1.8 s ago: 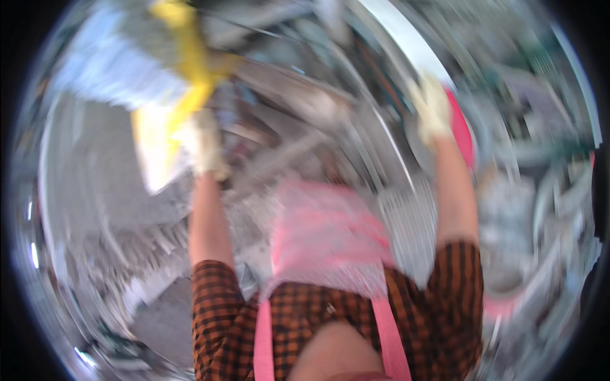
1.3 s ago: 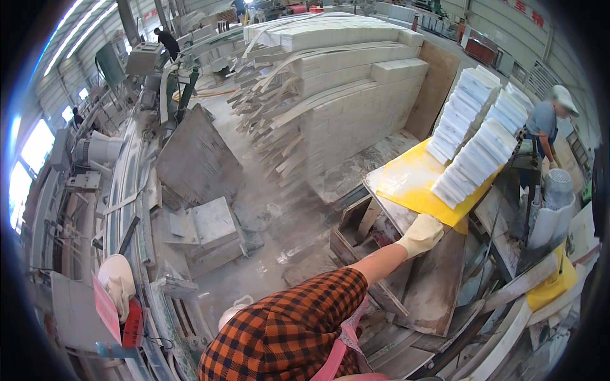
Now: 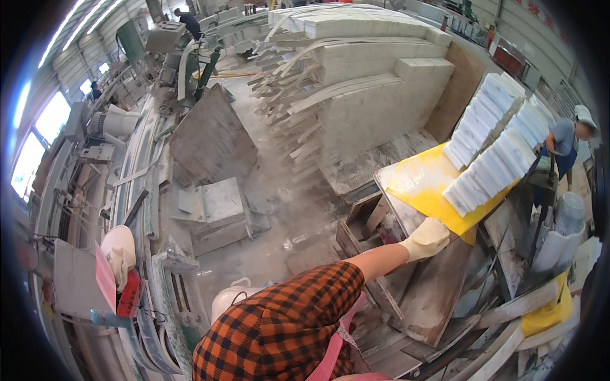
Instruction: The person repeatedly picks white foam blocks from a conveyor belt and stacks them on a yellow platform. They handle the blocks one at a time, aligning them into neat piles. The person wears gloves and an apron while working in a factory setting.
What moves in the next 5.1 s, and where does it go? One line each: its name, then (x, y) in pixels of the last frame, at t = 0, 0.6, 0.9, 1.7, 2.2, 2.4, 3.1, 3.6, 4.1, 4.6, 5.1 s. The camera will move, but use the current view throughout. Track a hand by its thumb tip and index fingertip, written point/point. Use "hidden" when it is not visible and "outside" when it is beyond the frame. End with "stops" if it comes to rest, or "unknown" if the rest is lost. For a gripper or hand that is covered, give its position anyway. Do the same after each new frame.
white square block: hidden hidden hidden (415, 189) (419, 191) (416, 186) (396, 164) (411, 190) (407, 189) (407, 194) (423, 180)
white square block: hidden hidden hidden hidden hidden hidden (497, 368) (497, 368) (497, 368) (519, 339) (464, 221)
left hand: (446, 242)/(438, 240) (444, 243)/(437, 241) (445, 243)/(439, 241) (424, 216)/(427, 195) (423, 199)/(423, 188) (423, 193)/(416, 189) (404, 179)/(390, 173) (417, 200)/(405, 193) (412, 199)/(399, 189) (414, 203)/(398, 195) (428, 192)/(420, 184)
right hand: outside outside/(481, 378) (488, 378)/(500, 373) (415, 180)/(419, 184) (481, 322)/(490, 314) outside (470, 375)/(484, 372) (477, 370)/(497, 362) (479, 369)/(501, 358) (504, 349)/(513, 349) (460, 229)/(458, 227)

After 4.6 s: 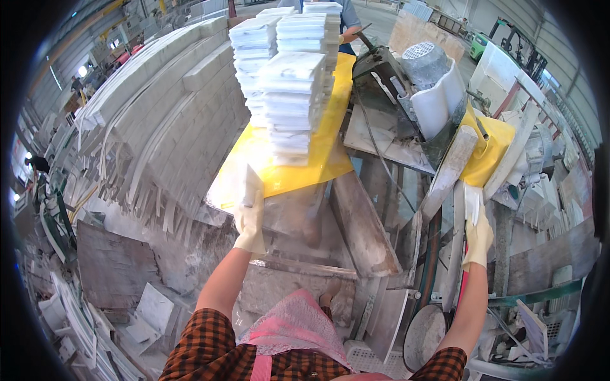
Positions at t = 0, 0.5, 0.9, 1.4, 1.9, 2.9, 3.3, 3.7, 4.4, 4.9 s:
white square block: (252, 188) (251, 166) (255, 182) (256, 189) (254, 192) (241, 181) stops
white square block: (474, 204) (281, 185) (260, 173) (255, 180) (255, 185) (245, 177) (248, 180) stops
left hand: (261, 191)/(248, 194) (261, 173)/(254, 171) (268, 191)/(260, 178) (273, 203)/(244, 187) (273, 202)/(256, 187) (256, 194)/(244, 188) (256, 192)/(241, 191) (253, 193)/(239, 191) stops
right hand: (470, 217)/(480, 208) (304, 183)/(305, 180) (255, 182)/(269, 168) (261, 189)/(263, 171) (255, 170)/(256, 171) (250, 169)/(252, 161) (452, 246)/(465, 244) (450, 290)/(471, 291) (446, 296)/(467, 297) (444, 300)/(467, 300)

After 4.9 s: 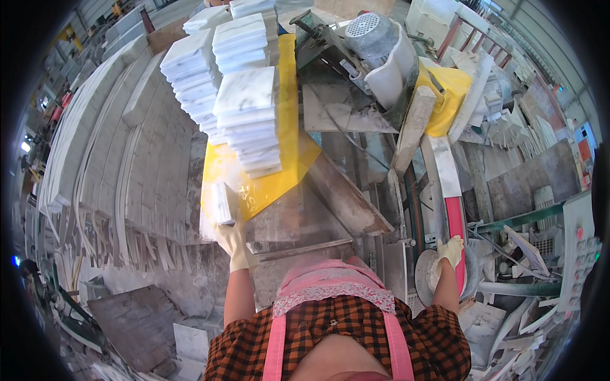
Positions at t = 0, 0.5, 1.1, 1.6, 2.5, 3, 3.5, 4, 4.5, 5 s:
white square block: (220, 204) (216, 204) (215, 203) (215, 203) (214, 202) (206, 205) (206, 212) (205, 209) (207, 202) (205, 202)
white square block: (228, 203) (224, 204) (224, 203) (224, 203) (222, 203) (214, 206) (214, 211) (214, 209) (215, 204) (212, 203)
white square block: (450, 181) (450, 181) (450, 181) (450, 181) (450, 181) (453, 192) (446, 204) stops
white square block: hidden hidden (441, 155) (441, 155) (441, 155) (441, 155) (437, 154) (441, 165) (448, 177) (448, 177)
left hand: (238, 211)/(220, 212) (231, 217)/(218, 216) (235, 207)/(221, 210) (233, 208)/(220, 212) (232, 208)/(218, 206) (226, 209)/(213, 207) (223, 215)/(207, 210) (223, 212)/(210, 212) (224, 207)/(210, 207) (223, 208)/(210, 206)
right hand: (438, 242)/(458, 237) (438, 243)/(456, 238) (434, 247)/(458, 242) (435, 250)/(458, 245) (436, 254)/(458, 250) (443, 190)/(453, 182) (420, 153)/(432, 141) (421, 169)/(435, 154) (449, 240)/(455, 215) (450, 223)/(459, 204)

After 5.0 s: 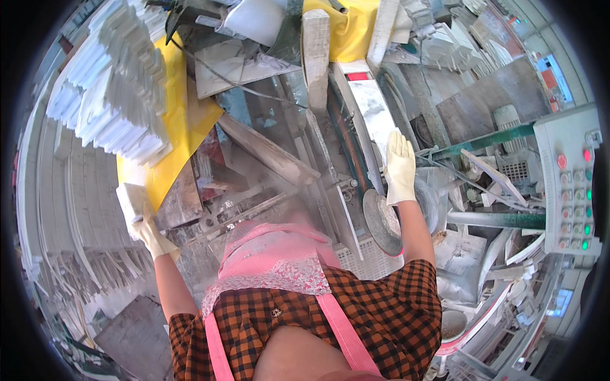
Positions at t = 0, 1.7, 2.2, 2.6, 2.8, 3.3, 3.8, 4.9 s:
white square block: (385, 133) (162, 175) (160, 198) hidden hidden hidden hidden hidden
white square block: (367, 97) (367, 97) (367, 97) (367, 97) (367, 97) (367, 97) (376, 113) (368, 113)
left hand: (147, 204)/(139, 205) (141, 197)/(136, 178) (148, 184)/(143, 187) (156, 183)/(147, 184) (152, 183)/(144, 183) (149, 186)/(145, 189) (135, 198)/(123, 195) (131, 200)/(117, 195)
right hand: (389, 156)/(394, 132) (142, 191)/(146, 176) (161, 219)/(155, 188) (158, 226)/(155, 205) (165, 217)/(163, 192) (234, 146)/(229, 134) (364, 116)/(372, 107) (354, 107)/(364, 93)

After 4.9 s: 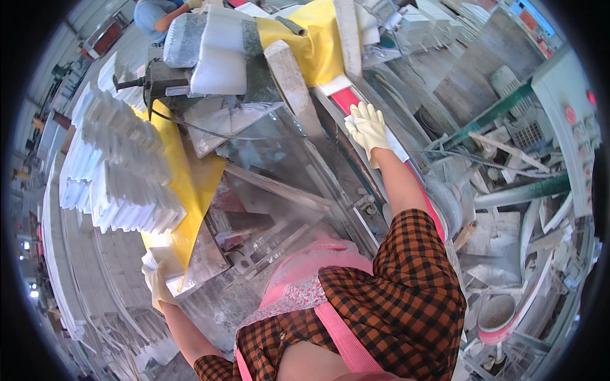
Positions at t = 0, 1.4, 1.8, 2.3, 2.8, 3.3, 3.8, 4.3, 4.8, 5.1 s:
white square block: (362, 128) (383, 149) (374, 141) (174, 272) (158, 263) (153, 260) hidden hidden hidden hidden
white square block: (335, 86) (335, 86) (335, 86) (335, 86) (335, 86) (335, 86) (342, 94) (345, 100) (371, 132) (373, 136)
left hand: (162, 262)/(148, 259) (162, 260)/(150, 257) (164, 257)/(154, 253) (163, 252)/(155, 254) (163, 255)/(159, 247) (170, 250)/(163, 248) (164, 258)/(154, 256) (165, 264)/(151, 262) (163, 258)/(150, 257) (160, 256)/(150, 255)
right hand: (348, 124)/(354, 107) (383, 155)/(379, 134) (378, 147)/(382, 131) (194, 247)/(191, 232) (165, 252)/(169, 239) (184, 262)/(174, 244) (324, 112)/(333, 100) (323, 104)/(335, 83) (347, 133)/(356, 109) (380, 143)/(372, 122)

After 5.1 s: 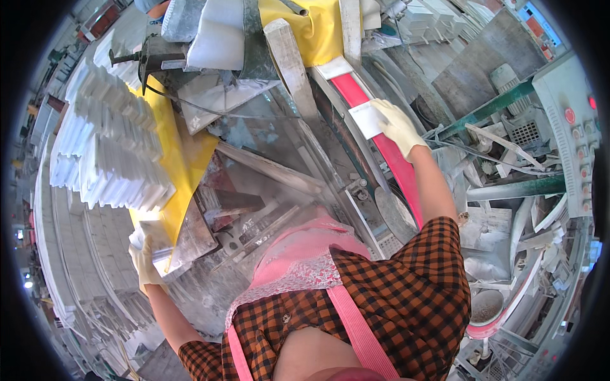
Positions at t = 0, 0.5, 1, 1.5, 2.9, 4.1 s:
white square block: (369, 119) (367, 112) (180, 207) (160, 226) (152, 240) (151, 228)
left hand: (148, 235)/(138, 234) (151, 231)/(144, 227) (158, 226)/(143, 230) (154, 224)/(147, 231) (144, 263)/(142, 257) (161, 236)/(144, 234)
right hand: (375, 126)/(369, 105) (372, 119)/(374, 111) (187, 197)/(191, 187) (161, 235)/(163, 209) (148, 210)/(147, 217) (152, 210)/(151, 213)

